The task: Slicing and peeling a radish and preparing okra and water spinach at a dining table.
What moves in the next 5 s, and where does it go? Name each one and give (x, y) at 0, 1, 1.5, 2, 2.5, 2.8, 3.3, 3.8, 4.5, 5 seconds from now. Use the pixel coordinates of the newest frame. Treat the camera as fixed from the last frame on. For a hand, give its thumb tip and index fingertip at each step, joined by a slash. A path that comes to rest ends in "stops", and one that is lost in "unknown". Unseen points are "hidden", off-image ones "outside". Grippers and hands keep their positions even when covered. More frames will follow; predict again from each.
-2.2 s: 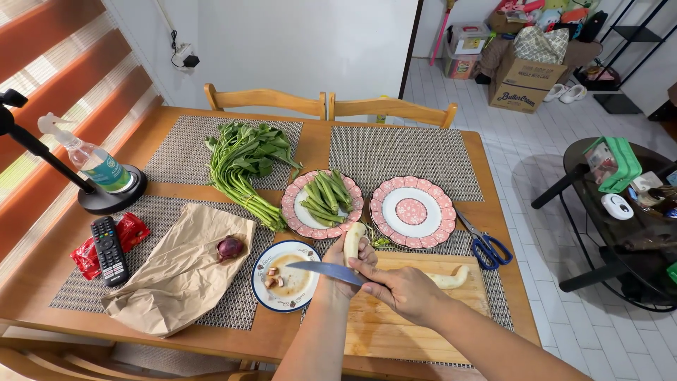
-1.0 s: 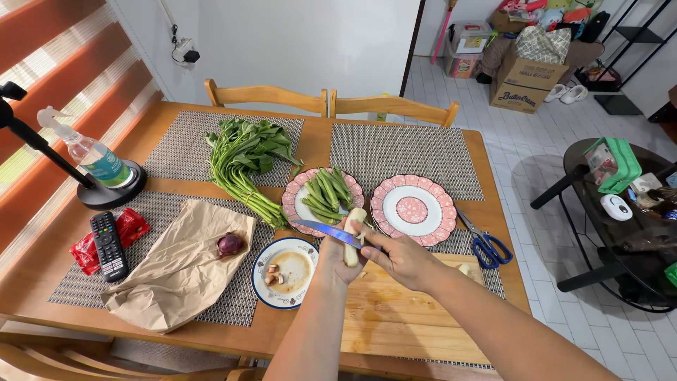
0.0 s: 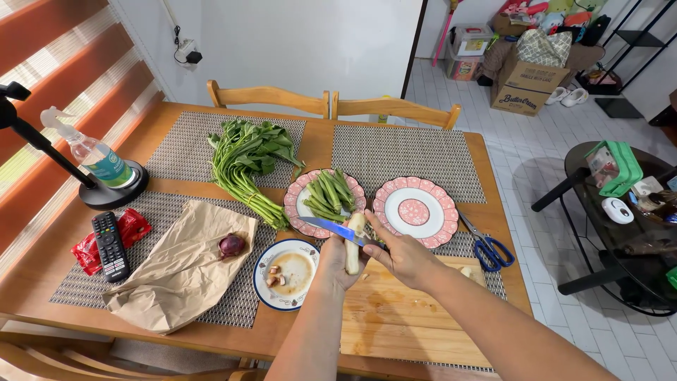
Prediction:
white radish piece: (353, 243) (356, 248) (344, 249) (345, 248) (355, 239) (359, 242) (359, 241) (357, 239) (359, 235) (356, 230)
kitchen knife: (349, 235) (358, 214) (378, 218) (385, 221) (349, 264) (349, 271) (351, 266) (347, 273) (348, 266) (348, 257)
left hand: (344, 222)/(358, 220) (349, 220)/(362, 226) (338, 229)/(350, 235) (338, 232)/(352, 233) (345, 226)/(360, 226) (352, 226)/(370, 233) (352, 228)/(367, 235) (352, 222)/(367, 226) stops
right hand: (365, 249)/(363, 212) (373, 230)/(368, 211) (384, 239)/(374, 219) (391, 243)/(398, 208) (370, 275)/(365, 233) (371, 283)/(361, 242) (370, 280)/(354, 247) (369, 285)/(355, 245) (369, 278)/(353, 241) (366, 269)/(349, 242)

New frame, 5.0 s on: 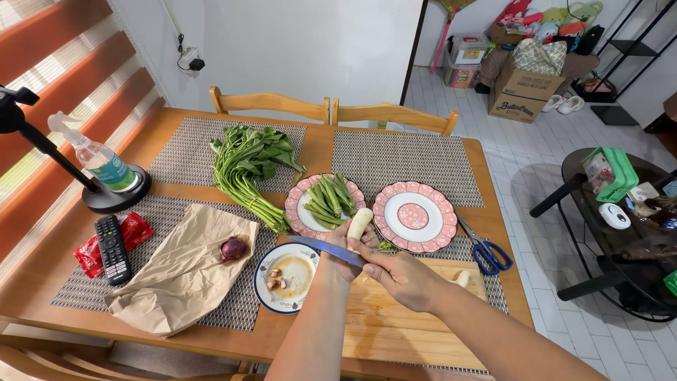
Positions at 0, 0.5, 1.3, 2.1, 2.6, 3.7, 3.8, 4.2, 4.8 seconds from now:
white radish piece: (357, 232) (357, 235) (358, 233) (361, 244) (359, 244) (348, 249) (346, 249) (344, 240) (342, 233)
kitchen knife: (349, 257) (349, 258) (349, 238) (361, 232) (362, 229) (383, 235) (382, 235) (343, 270) (339, 269)
left hand: (351, 219)/(366, 224) (353, 219)/(364, 227) (353, 219)/(364, 219) (355, 223)/(367, 217) (352, 225)/(365, 218) (336, 229)/(354, 234) (336, 229)/(353, 233) (333, 221)/(351, 223) (332, 216)/(348, 217)
right hand: (367, 269)/(350, 243) (366, 269)/(351, 237) (366, 252)/(358, 226) (378, 250)/(370, 226) (377, 244)/(377, 220) (382, 221)/(371, 230) (381, 222)/(374, 234) (362, 280)/(348, 240) (357, 279)/(340, 246)

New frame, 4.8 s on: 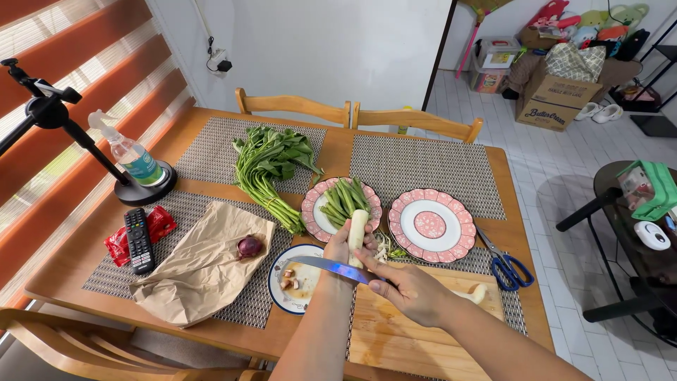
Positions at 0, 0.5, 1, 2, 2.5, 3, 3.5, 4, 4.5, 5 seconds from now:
white radish piece: (357, 237) (357, 238) (360, 242) (359, 246) (361, 248) (361, 248) (361, 254) (361, 256) (363, 255) (349, 259)
kitchen knife: (352, 273) (352, 265) (354, 259) (357, 262) (356, 255) (358, 249) (360, 247) (362, 238) (366, 227) (382, 226)
left hand: (347, 219)/(364, 221) (348, 220)/(365, 225) (353, 223)/(369, 228) (353, 226)/(367, 231) (356, 227)/(369, 230) (356, 228)/(368, 228) (355, 228)/(366, 227) (355, 234)/(369, 227) (358, 233)/(372, 231) (346, 242)/(356, 243)
right hand: (370, 285)/(354, 250) (370, 279)/(353, 251) (372, 272)/(354, 247) (374, 276)/(357, 250) (374, 271)/(361, 244) (373, 265)/(364, 234) (375, 262)/(370, 227) (379, 256)/(373, 225) (378, 244)/(371, 223) (396, 251)/(390, 223)

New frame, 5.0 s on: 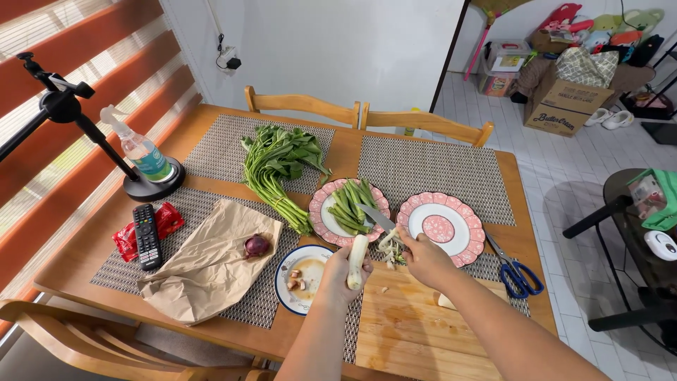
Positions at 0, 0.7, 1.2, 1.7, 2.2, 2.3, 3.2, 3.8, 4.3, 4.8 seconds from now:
white radish piece: (357, 260) (357, 258) (358, 253) (356, 243) (361, 238) (363, 239) (367, 246) stops
kitchen knife: (390, 228) (397, 230) (387, 234) (356, 278) (359, 267) (359, 268) (360, 274) (359, 272) (363, 267) (362, 260)
left hand: (353, 243)/(363, 244) (353, 241)/(363, 241) (347, 233)/(360, 231) (343, 227)/(357, 218) (348, 223)/(362, 220) (351, 223)/(368, 222) (356, 226)/(370, 224) (357, 226)/(375, 230) stops
right hand: (404, 253)/(398, 225) (405, 256)/(399, 236) (398, 247)/(409, 217) (373, 295)/(362, 254) (375, 283)/(361, 254) (376, 281)/(362, 251) (379, 284)/(367, 249) (378, 284)/(364, 253) (381, 280)/(366, 252) (383, 276)/(366, 251)

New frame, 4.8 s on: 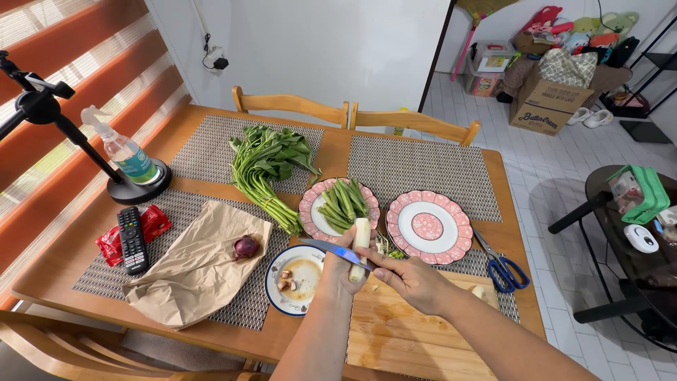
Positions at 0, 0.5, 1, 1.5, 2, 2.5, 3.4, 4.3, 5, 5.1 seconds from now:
kitchen knife: (354, 258) (355, 252) (357, 249) (357, 243) (363, 228) (383, 220) (357, 270) (354, 270) (358, 261) (358, 259)
left hand: (352, 227)/(366, 228) (352, 226)/(364, 226) (355, 228)/(366, 229) (358, 229)/(371, 231) (360, 229)/(373, 224) (348, 243)/(361, 242) (342, 232)/(353, 224) (342, 228)/(355, 224) (354, 229)/(367, 226) (355, 229)/(370, 226)
right hand: (374, 273)/(358, 249) (375, 269)/(361, 239) (375, 267)/(367, 230) (376, 260)/(378, 218) (379, 248)/(376, 218) (390, 239)/(390, 211) (373, 279)/(369, 238) (370, 284)/(355, 256) (378, 277)/(364, 246) (379, 276)/(366, 246)

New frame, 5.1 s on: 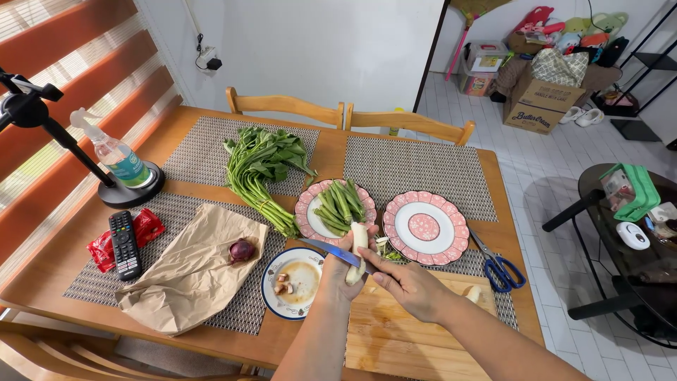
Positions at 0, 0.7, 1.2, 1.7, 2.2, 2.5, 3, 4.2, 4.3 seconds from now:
white radish piece: (359, 252) (361, 255) (361, 256) (362, 254) (371, 236) (373, 236) (352, 254) (356, 247) (357, 248)
kitchen knife: (353, 260) (356, 259) (356, 254) (361, 241) (377, 214) (382, 209) (385, 223) (350, 279) (351, 280)
left hand: (350, 230)/(366, 227) (354, 232)/(367, 230) (355, 231)/(368, 229) (360, 231)/(373, 226) (368, 214)/(381, 209) (372, 212)/(384, 212) (345, 236)/(356, 235) (348, 230)/(366, 226) (348, 231)/(364, 228)
right hand: (375, 278)/(361, 247) (374, 275)/(362, 241) (374, 271)/(367, 234) (378, 260)/(369, 230) (390, 232)/(387, 204) (394, 229)/(389, 204) (394, 243)/(388, 219) (366, 292)/(356, 254) (365, 293)/(354, 256)

